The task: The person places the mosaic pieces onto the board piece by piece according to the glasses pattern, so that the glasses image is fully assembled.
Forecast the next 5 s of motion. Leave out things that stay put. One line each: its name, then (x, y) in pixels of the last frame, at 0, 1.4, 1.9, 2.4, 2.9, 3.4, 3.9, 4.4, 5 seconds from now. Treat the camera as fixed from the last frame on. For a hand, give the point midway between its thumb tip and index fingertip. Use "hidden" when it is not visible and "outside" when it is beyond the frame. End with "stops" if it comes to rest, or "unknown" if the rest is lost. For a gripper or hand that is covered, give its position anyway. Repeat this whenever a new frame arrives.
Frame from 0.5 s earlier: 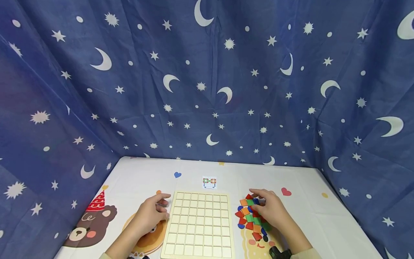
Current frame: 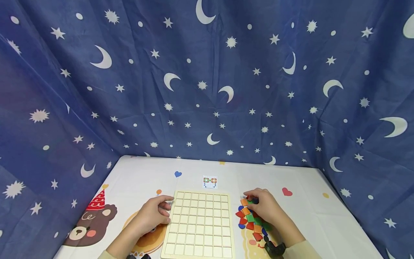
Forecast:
orange square tile: (245, 202) (243, 201) (242, 200) (232, 198) (221, 202) (218, 204) stops
right hand: (244, 200) (241, 201) (240, 201) (230, 201) (219, 204) (216, 205) (216, 205) (218, 204) (245, 205)

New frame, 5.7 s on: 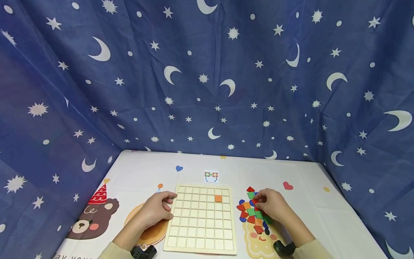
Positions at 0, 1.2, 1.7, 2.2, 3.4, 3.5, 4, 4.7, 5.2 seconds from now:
red quarter-circle tile: (256, 202) (239, 197) (226, 198) stops
orange square tile: (247, 206) (247, 206) (247, 206) (247, 206) (247, 206) (247, 206) (247, 206) (247, 206) (236, 207)
right hand: (254, 203) (239, 196) (227, 196) (224, 197) (237, 200) (240, 201) (246, 206) (248, 204) (237, 206)

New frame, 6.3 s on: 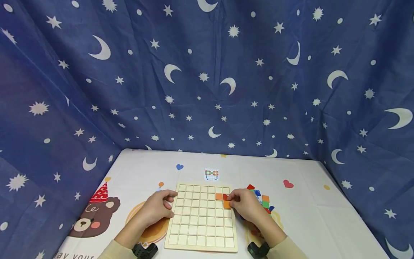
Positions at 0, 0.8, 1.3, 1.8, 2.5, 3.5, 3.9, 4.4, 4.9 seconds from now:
red quarter-circle tile: (244, 213) (244, 213) (244, 213) (244, 213) (242, 214) (239, 212) (238, 212) (228, 213) (227, 212)
right hand: (228, 202) (228, 205) (244, 208) (246, 213) (242, 213) (238, 213) (238, 211) (229, 211) (226, 213)

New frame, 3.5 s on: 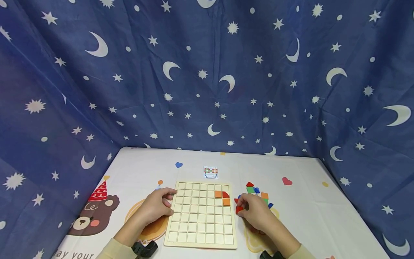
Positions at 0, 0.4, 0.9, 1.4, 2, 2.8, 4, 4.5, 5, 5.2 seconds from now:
red quarter-circle tile: (239, 209) (237, 209) (227, 210) stops
orange square tile: (265, 196) (265, 196) (265, 196) (265, 196) (265, 196) (264, 196) (261, 195) (239, 198) (224, 205) (221, 207)
right hand: (237, 210) (237, 208) (228, 208) (225, 210) (231, 208) (261, 197) (260, 194) (239, 196) (223, 202) (221, 204)

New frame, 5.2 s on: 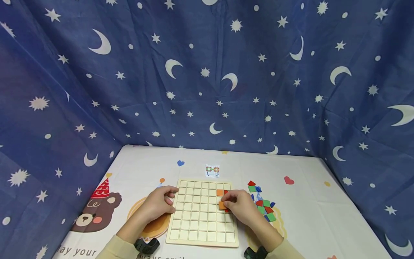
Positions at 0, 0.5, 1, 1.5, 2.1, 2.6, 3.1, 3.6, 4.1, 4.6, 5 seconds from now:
red quarter-circle tile: (240, 200) (240, 200) (240, 200) (240, 200) (240, 200) (240, 200) (240, 201) (237, 202) (220, 204) (213, 206) (212, 207)
right hand: (222, 203) (219, 207) (219, 209) (222, 207) (252, 204) (240, 201) (240, 203) (238, 202) (221, 202) (214, 205) (213, 207)

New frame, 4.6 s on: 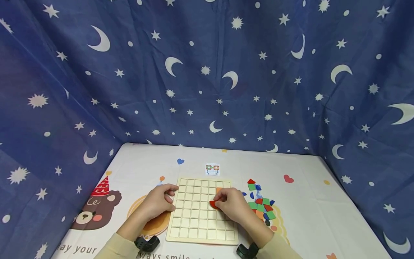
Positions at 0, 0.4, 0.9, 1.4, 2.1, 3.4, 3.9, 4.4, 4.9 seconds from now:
orange square tile: (259, 214) (259, 214) (259, 214) (259, 214) (259, 214) (260, 214) (259, 212) (242, 202) (227, 196)
right hand: (214, 203) (213, 205) (214, 206) (230, 204) (261, 214) (256, 215) (257, 210) (241, 199) (226, 193)

